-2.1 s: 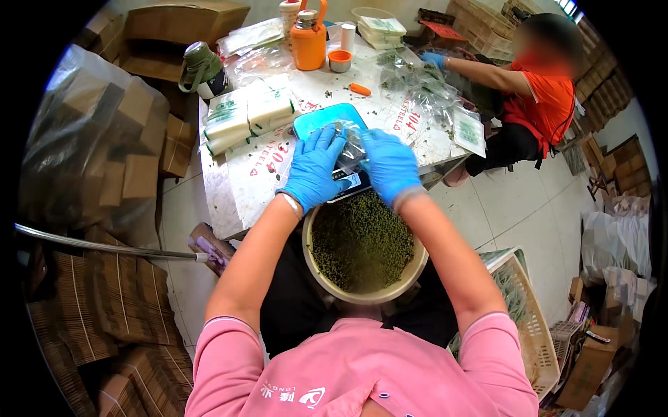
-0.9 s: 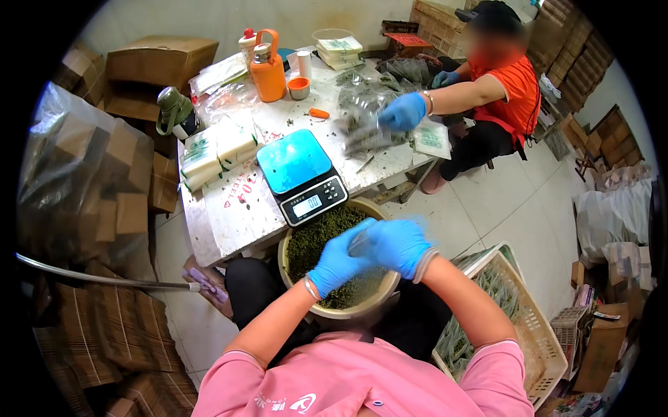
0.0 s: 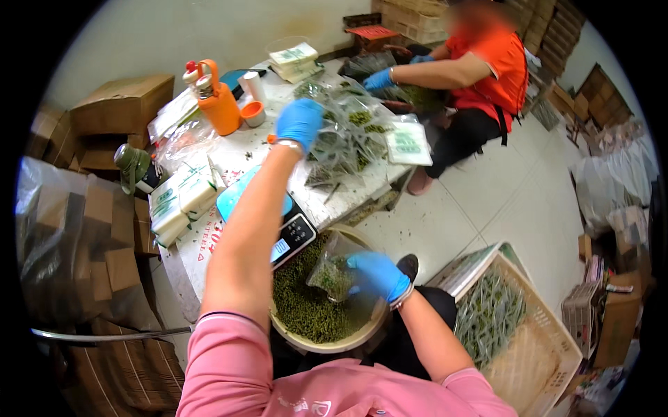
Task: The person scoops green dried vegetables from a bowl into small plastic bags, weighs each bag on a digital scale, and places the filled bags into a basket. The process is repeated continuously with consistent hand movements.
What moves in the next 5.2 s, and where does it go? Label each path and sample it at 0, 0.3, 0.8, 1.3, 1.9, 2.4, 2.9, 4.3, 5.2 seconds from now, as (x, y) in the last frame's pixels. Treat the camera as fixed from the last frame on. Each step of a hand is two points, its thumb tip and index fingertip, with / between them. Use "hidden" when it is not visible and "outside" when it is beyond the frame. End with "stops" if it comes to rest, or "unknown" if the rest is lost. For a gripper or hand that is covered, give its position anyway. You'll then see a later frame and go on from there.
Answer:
small clear bag of green vegetables: (334, 269) (412, 253) (470, 369) hidden hidden hidden hidden hidden hidden
small clear bag of green vegetables: hidden (254, 205) (254, 208) (254, 208) (269, 202) (275, 216) (269, 214) (310, 238) (533, 304)
left hand: (314, 108)/(313, 112) (240, 199)/(232, 201) (239, 224)/(230, 206) (228, 209)/(223, 193) (265, 219)/(256, 185) (269, 219)/(274, 193) (275, 234)/(262, 191) (321, 249)/(324, 231) (238, 213)/(228, 216)
right hand: (351, 263)/(345, 259) (432, 256)/(420, 251) (472, 366)/(473, 368) (468, 369)/(479, 373) (360, 324)/(358, 317) (276, 222)/(282, 220) (279, 216)/(280, 208) (352, 243)/(358, 212) (547, 306)/(544, 297)

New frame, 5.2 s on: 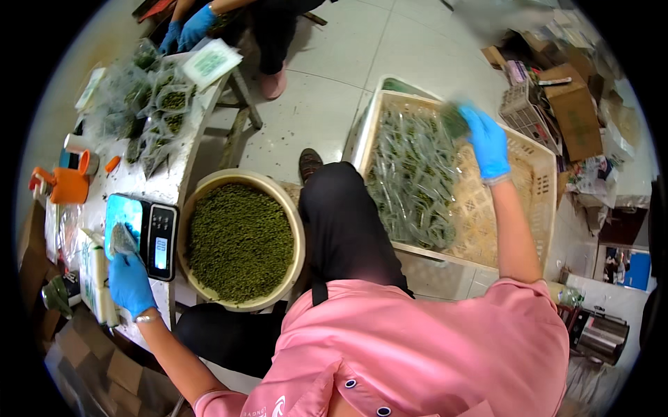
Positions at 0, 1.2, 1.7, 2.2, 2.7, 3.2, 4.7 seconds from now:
small clear bag of green vegetables: (124, 240) (124, 226) (138, 226) (140, 222) (124, 243) (124, 243) (206, 247)
left hand: (125, 252)/(124, 260) (133, 231)/(119, 223) (148, 232)/(120, 211) (153, 233)/(119, 214) (145, 270)/(118, 256) (208, 247)/(217, 234) (237, 246)/(199, 220)
right hand: (471, 112)/(462, 105) (282, 250)/(284, 246) (280, 245)/(281, 239) (171, 238)/(147, 221) (214, 242)/(186, 234) (216, 257)/(181, 259) (229, 266)/(211, 237)

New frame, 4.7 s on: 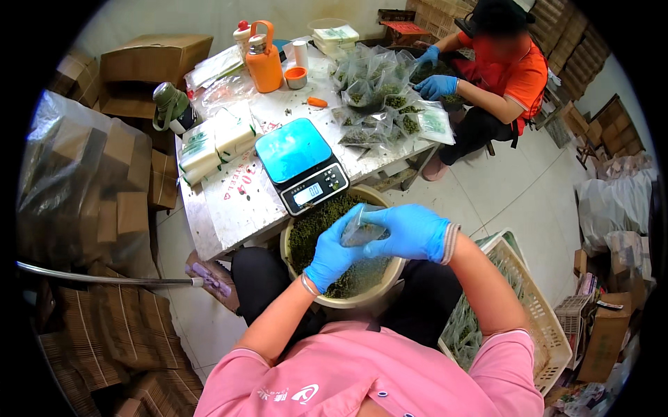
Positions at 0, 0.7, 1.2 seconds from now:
small clear bag of green vegetables: (362, 228) (400, 206) (529, 255)
left hand: (372, 248)/(362, 207) (402, 226)/(406, 218) (323, 126)/(329, 117)
right hand: (370, 254)/(368, 226) (401, 218)/(391, 202) (542, 259)/(536, 254)

